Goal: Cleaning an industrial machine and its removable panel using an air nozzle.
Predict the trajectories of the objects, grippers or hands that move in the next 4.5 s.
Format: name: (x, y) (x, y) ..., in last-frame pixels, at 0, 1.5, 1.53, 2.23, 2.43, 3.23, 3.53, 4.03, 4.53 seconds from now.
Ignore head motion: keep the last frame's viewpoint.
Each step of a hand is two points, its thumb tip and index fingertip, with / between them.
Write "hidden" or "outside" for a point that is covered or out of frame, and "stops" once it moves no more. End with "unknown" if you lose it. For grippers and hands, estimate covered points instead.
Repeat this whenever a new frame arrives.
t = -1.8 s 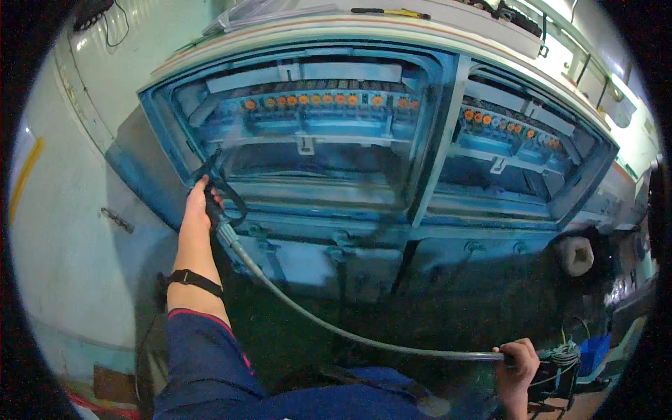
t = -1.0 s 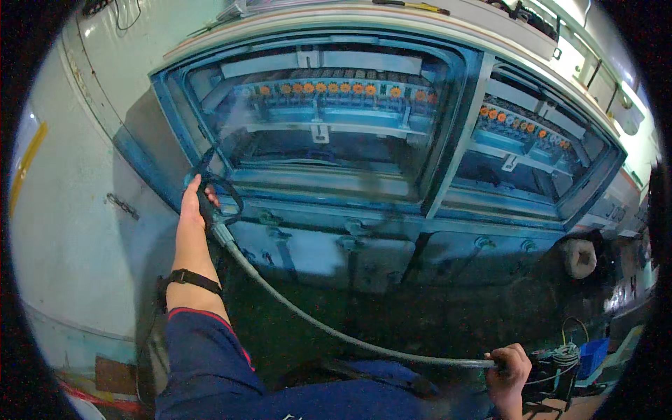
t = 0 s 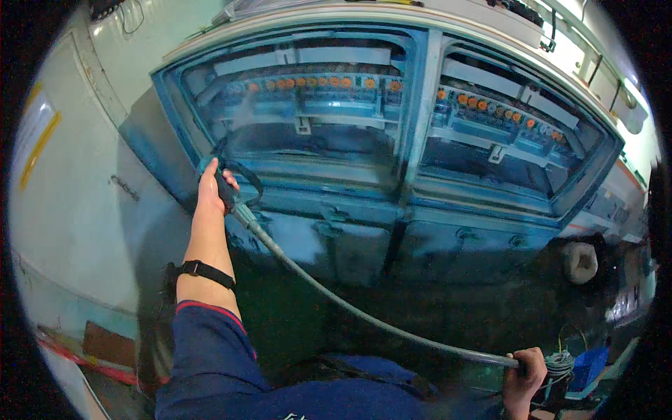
teal spray gun: (220, 176) (351, 196) (355, 199) (420, 238) (434, 224) (396, 180) (376, 162) (316, 155) (306, 143)
grey pressure hose: (362, 315) (488, 337) (491, 339) (558, 350) (558, 341) (542, 295) (539, 283) (516, 253) (502, 237)
left hand: (216, 158)/(222, 170) (344, 175)/(353, 188) (349, 177)/(357, 191) (416, 214)/(426, 229) (430, 200)/(439, 217) (389, 155)/(396, 167) (368, 145)/(375, 157) (303, 136)/(316, 148) (299, 128)/(308, 136)
right hand: (511, 359)/(518, 360) (584, 332)/(586, 338) (585, 333)/(587, 339) (609, 337)/(611, 335) (612, 336)/(614, 332) (606, 319)/(609, 313) (601, 312)/(602, 308) (585, 297)/(585, 295) (578, 289)/(579, 283)

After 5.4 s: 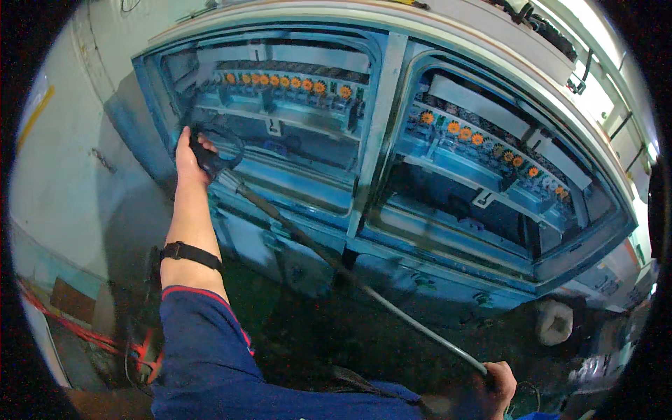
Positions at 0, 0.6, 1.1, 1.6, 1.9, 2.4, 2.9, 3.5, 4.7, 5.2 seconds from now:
teal spray gun: (196, 147) (289, 161) (287, 270) (286, 326) (216, 10) (325, 170) (344, 207) (302, 163) (207, 123) (264, 150)
grey pressure hose: (368, 291) (396, 364) (429, 380) outside (379, 403) outside outside outside (360, 375) outside
left hand: (188, 127)/(199, 133) (288, 145)/(297, 161) (266, 247)/(293, 263) (272, 396)/(348, 317) outside outside outside outside (314, 414)/(312, 412) outside
right hand: (478, 373)/(483, 365) (509, 401)/(511, 393) (482, 369)/(494, 342) (323, 365)/(340, 300) (117, 50)/outside (321, 225)/(323, 168) (358, 241)/(368, 193) (313, 188)/(317, 141) (225, 136)/(217, 104) (277, 171)/(270, 124)

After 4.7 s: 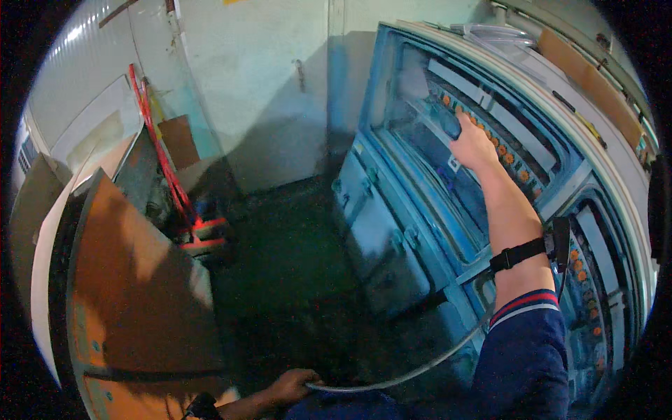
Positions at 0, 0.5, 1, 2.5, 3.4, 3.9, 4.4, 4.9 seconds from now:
teal spray gun: (452, 124) (489, 173) (526, 224) (503, 263) (459, 204) (451, 196) (418, 163) (446, 183)
grey pressure hose: (420, 371) (379, 418) outside outside (399, 353) (381, 339) (318, 315) (318, 314)
left hand: (322, 384)/(318, 382) (291, 379)/(288, 378) (275, 381)/(275, 377) (259, 354)/(260, 352) (272, 326)/(268, 330) (262, 305)/(259, 311) (242, 271)/(238, 275) (249, 283)/(250, 277)
right hand: (460, 143)/(464, 118) (492, 191)/(501, 161) (531, 248)/(541, 220) (496, 276)/(500, 280) (454, 210)/(454, 214) (442, 201)/(443, 206) (402, 168)/(432, 162) (439, 197)/(450, 192)

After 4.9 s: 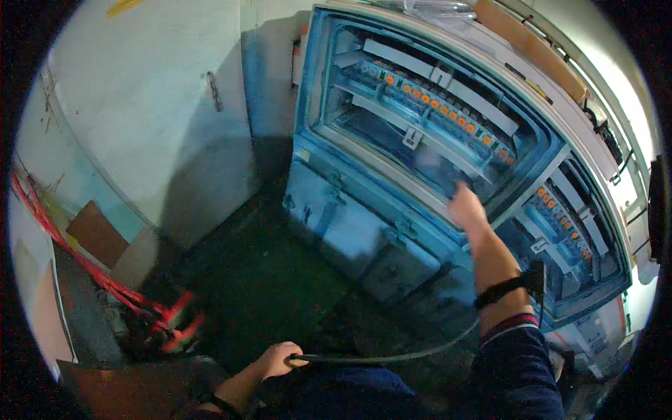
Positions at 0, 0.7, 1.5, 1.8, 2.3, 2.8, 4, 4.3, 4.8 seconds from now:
teal spray gun: (454, 184) (383, 118) (384, 90) (505, 167) (506, 193) (503, 222) (508, 274) (543, 299) (577, 336)
grey pressure hose: (415, 355) (407, 294) (364, 304) (374, 332) (383, 363) (400, 383) (335, 399) (361, 408) outside
left hand: (307, 365)/(300, 358) (321, 344)/(316, 344) (281, 325)/(279, 322) (277, 322)/(279, 320) (284, 345)/(286, 345) (285, 363)/(290, 362) (269, 341)/(276, 337) (281, 350)/(281, 343) (337, 382)/(334, 375)
right hand: (455, 201)/(457, 191) (388, 135)/(390, 120) (385, 111)/(394, 91) (496, 177)/(511, 169) (501, 206)/(514, 199) (501, 239)/(511, 229) (504, 301)/(520, 287) (534, 317)/(546, 308) (568, 347)/(577, 342)

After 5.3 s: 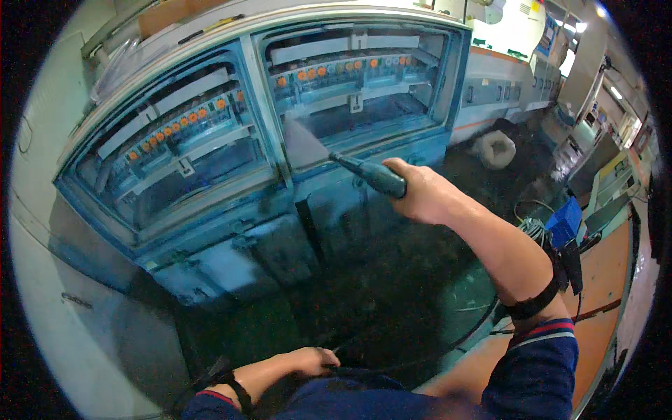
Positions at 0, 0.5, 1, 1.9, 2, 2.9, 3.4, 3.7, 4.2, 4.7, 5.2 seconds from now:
teal spray gun: (380, 177) (457, 152) (332, 173) (463, 135) (468, 136) (512, 187) (523, 251) (517, 238) (511, 227) (517, 243) (526, 252)
grey pressure hose: (446, 350) (448, 333) (379, 344) (460, 302) (466, 300) (519, 267) (475, 223) (476, 216) (501, 269) (497, 242) hidden
blue removable machine panel: hidden hidden hidden hidden hidden (371, 122) (380, 130) (385, 126) (413, 104) (505, 114) (545, 134)
left hand: (333, 374)/(337, 367) (258, 341)/(258, 335) (234, 323)/(235, 319) (263, 301)/(262, 297) (271, 294)/(270, 291) (365, 140)/(362, 132) (366, 137)/(359, 129) (368, 130)/(360, 129) (383, 94)/(375, 94) (481, 89)/(472, 91) (558, 118)/(547, 118)
right hand: (400, 197)/(391, 163) (464, 175)/(461, 149) (352, 185)/(344, 167) (471, 151)/(468, 135) (477, 150)/(474, 135) (516, 201)/(519, 184) (522, 261)/(531, 249) (514, 248)/(523, 240) (509, 237)/(519, 229) (514, 252)/(521, 244) (525, 259)/(528, 256)

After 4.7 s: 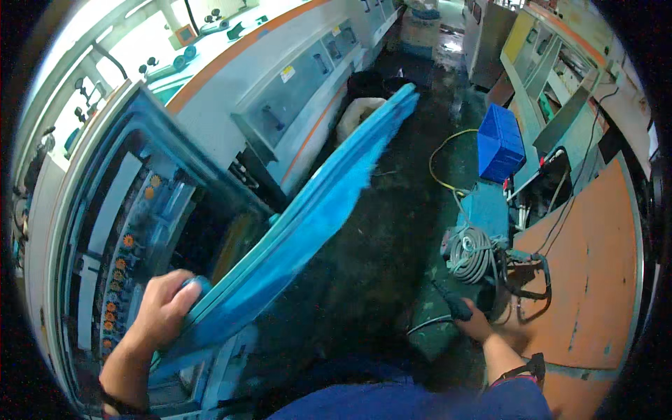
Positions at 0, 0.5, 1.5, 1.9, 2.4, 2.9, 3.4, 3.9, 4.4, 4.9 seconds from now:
teal spray gun: (456, 304) (474, 311) (465, 284) (444, 256) (422, 181) (364, 135) (350, 147) (346, 146) (333, 161) (334, 164)
blue removable machine panel: (294, 241) (424, 143) (270, 237) (259, 231) (269, 203) (268, 187) (276, 177) stops
left hand: (195, 288)/(196, 290) (442, 100)/(413, 109) (321, 247)/(320, 250) (315, 242)/(314, 243) (258, 247)/(266, 250) (261, 183)/(278, 182) (274, 174)/(287, 172) (265, 178)/(282, 175) stops
right hand: (456, 324)/(463, 299) (473, 332)/(480, 311) (470, 303)/(472, 281) (466, 270)/(464, 248) (445, 198)/(427, 169) (409, 145)/(362, 117) (401, 156)/(351, 129) (387, 156)/(348, 131) (376, 167)/(340, 146) (381, 169)/(342, 146)

